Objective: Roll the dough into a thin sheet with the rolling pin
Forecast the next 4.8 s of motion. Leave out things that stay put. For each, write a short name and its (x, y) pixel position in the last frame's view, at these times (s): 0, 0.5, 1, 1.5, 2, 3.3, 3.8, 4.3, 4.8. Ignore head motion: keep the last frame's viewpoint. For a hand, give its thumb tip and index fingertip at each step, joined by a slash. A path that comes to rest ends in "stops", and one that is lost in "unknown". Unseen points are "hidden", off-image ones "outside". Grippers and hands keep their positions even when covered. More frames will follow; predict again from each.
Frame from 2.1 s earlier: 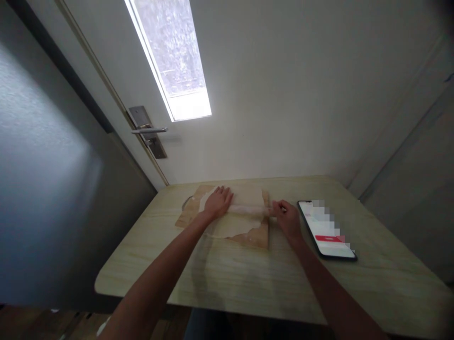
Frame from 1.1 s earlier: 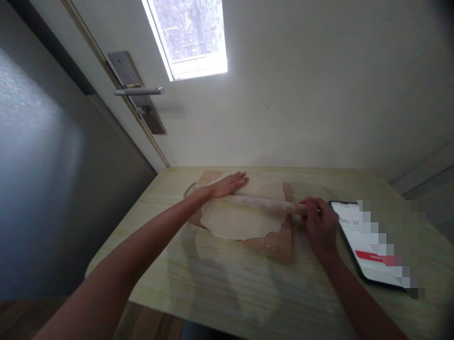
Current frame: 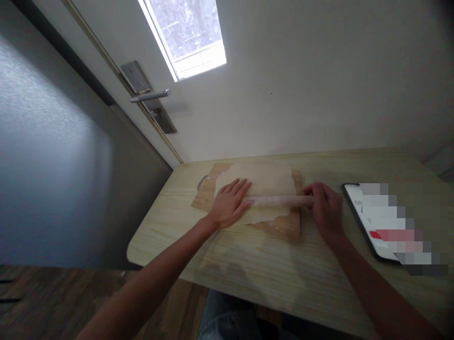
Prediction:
wooden rolling pin: (271, 201) (274, 190) (281, 182) (280, 184) (280, 187) (281, 189) (280, 192) (285, 196) (293, 192)
left hand: (251, 203)/(251, 184) (250, 194)/(252, 185) (260, 170)/(259, 160) (253, 163)/(257, 160) (253, 169)/(257, 163) (247, 178)/(253, 173) (249, 196)/(248, 182) (235, 197)/(238, 188) (236, 207)/(235, 191)
right hand: (315, 184)/(305, 195) (309, 182)/(303, 191) (317, 178)/(310, 189) (316, 180)/(309, 188) (317, 185)/(309, 189) (310, 183)/(312, 188) (314, 181)/(310, 189) (321, 180)/(324, 186) (333, 175)/(334, 184)

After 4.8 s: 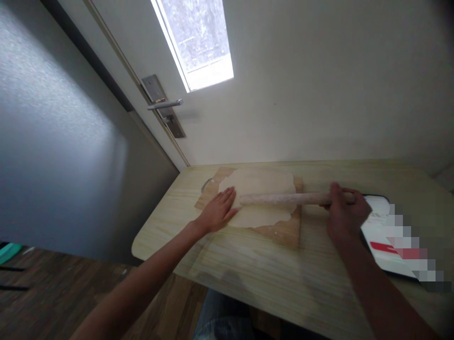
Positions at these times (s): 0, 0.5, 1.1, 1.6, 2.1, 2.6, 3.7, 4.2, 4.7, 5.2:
wooden rolling pin: (294, 198) (296, 198) (302, 199) (304, 202) (303, 205) (304, 191) (304, 201) (305, 203) (306, 200) (309, 195)
left hand: (237, 210)/(237, 194) (261, 177)/(262, 174) (265, 191)/(266, 182) (267, 200)/(264, 187) (272, 219)/(269, 196) (267, 178)/(271, 172) (270, 210)/(260, 194) (262, 194)/(260, 197) (266, 181)/(263, 179) (268, 179)/(265, 174)
right hand: (332, 183)/(334, 192) (331, 184)/(331, 193) (334, 188)/(331, 193) (332, 186)/(341, 188) (331, 185)/(334, 191) (337, 183)/(338, 190) (336, 187)/(347, 190) (341, 186)/(340, 192) unknown

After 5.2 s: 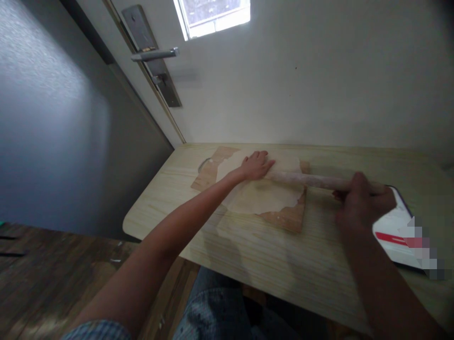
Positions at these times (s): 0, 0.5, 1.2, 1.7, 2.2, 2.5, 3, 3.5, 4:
wooden rolling pin: (316, 180) (319, 186) (323, 190) (319, 189) (317, 181) (318, 184) (323, 193) (326, 181) (325, 183)
left hand: (273, 161)/(269, 157) (274, 164)/(270, 156) (284, 180)/(277, 169) (286, 188)/(277, 173) (272, 148)/(266, 159) (277, 158)/(271, 166) (297, 213)/(285, 190) (279, 161)/(277, 165) (278, 166)/(279, 156)
right hand: (356, 176)/(368, 185) (354, 178)/(368, 184) (351, 181)/(373, 183) (358, 178)/(372, 182) (354, 170)/(365, 176) (353, 172)/(367, 177) (357, 175)/(364, 179) (368, 172)/(369, 181) (366, 175)/(373, 179)

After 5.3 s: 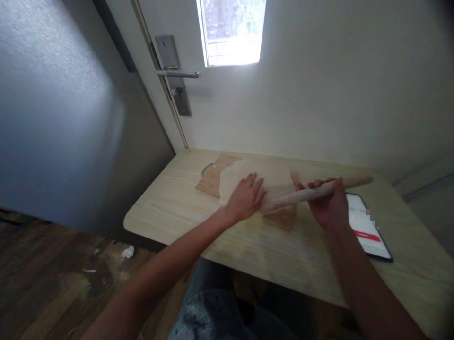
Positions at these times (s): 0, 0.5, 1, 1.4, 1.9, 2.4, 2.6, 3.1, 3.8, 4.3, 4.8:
wooden rolling pin: (311, 194) (285, 152) (283, 155) (316, 158) (263, 189) (265, 200) (265, 194) (269, 183) (266, 185) (265, 198) (266, 191)
left hand: (266, 194)/(263, 183) (255, 188)/(252, 175) (255, 189)/(252, 175) (260, 193)/(254, 179) (275, 233)/(278, 216) (258, 194)/(256, 183) (261, 186)/(259, 177) (267, 160)/(259, 165) (266, 173)/(258, 171) (261, 191)/(251, 176) (262, 182)/(257, 170)
right hand: (339, 177)/(329, 182) (270, 136)/(279, 146) (265, 146)/(275, 154) (300, 130)/(310, 139) (241, 193)/(238, 187) (272, 193)/(269, 185) (269, 185)/(269, 179) (274, 164)/(277, 161) (271, 172)/(272, 175) (269, 188)/(269, 188) (270, 180)/(270, 176)

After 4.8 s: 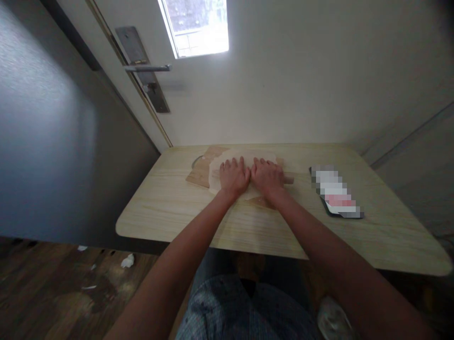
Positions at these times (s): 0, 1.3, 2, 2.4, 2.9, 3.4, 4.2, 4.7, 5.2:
wooden rolling pin: (253, 177) (253, 166) (252, 178) (251, 175) (252, 165) (252, 162) (251, 165) (251, 171) (251, 178)
left hand: (248, 168)/(242, 158) (244, 152)/(242, 155) (246, 173)/(241, 164) (246, 167)/(241, 164) (245, 152)/(241, 156) (244, 146)/(242, 148) (246, 151)/(239, 151) (244, 163)/(240, 162) (245, 173)/(239, 169)
right hand: (255, 166)/(255, 162) (256, 149)/(255, 150) (255, 169)/(256, 163) (256, 164)/(255, 160) (255, 152)/(256, 151) (253, 145)/(253, 145) (254, 152)/(255, 153) (253, 162)/(254, 164) (251, 173)/(252, 170)

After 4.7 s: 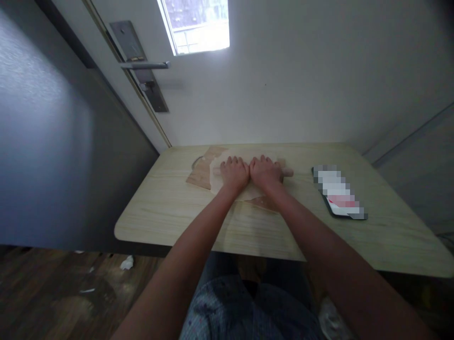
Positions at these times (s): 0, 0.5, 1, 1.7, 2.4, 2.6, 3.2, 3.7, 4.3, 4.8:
wooden rolling pin: (253, 172) (252, 178) (252, 172) (251, 162) (251, 166) (250, 169) (250, 177) (250, 171) (251, 162) (251, 161)
left hand: (246, 163)/(242, 162) (247, 174)/(240, 170) (245, 160)/(241, 162) (244, 144)/(240, 147) (244, 151)/(240, 156) (245, 156)/(240, 160) (244, 172)/(238, 163) (243, 160)/(240, 159) (243, 144)/(240, 149) (242, 145)/(240, 149)
right hand: (255, 162)/(255, 165) (253, 174)/(253, 170) (254, 160)/(253, 158) (252, 145)/(253, 147) (253, 152)/(253, 156) (252, 157)/(253, 161) (250, 172)/(251, 171) (251, 160)/(252, 164) (252, 145)/(252, 149) (252, 147)/(252, 150)

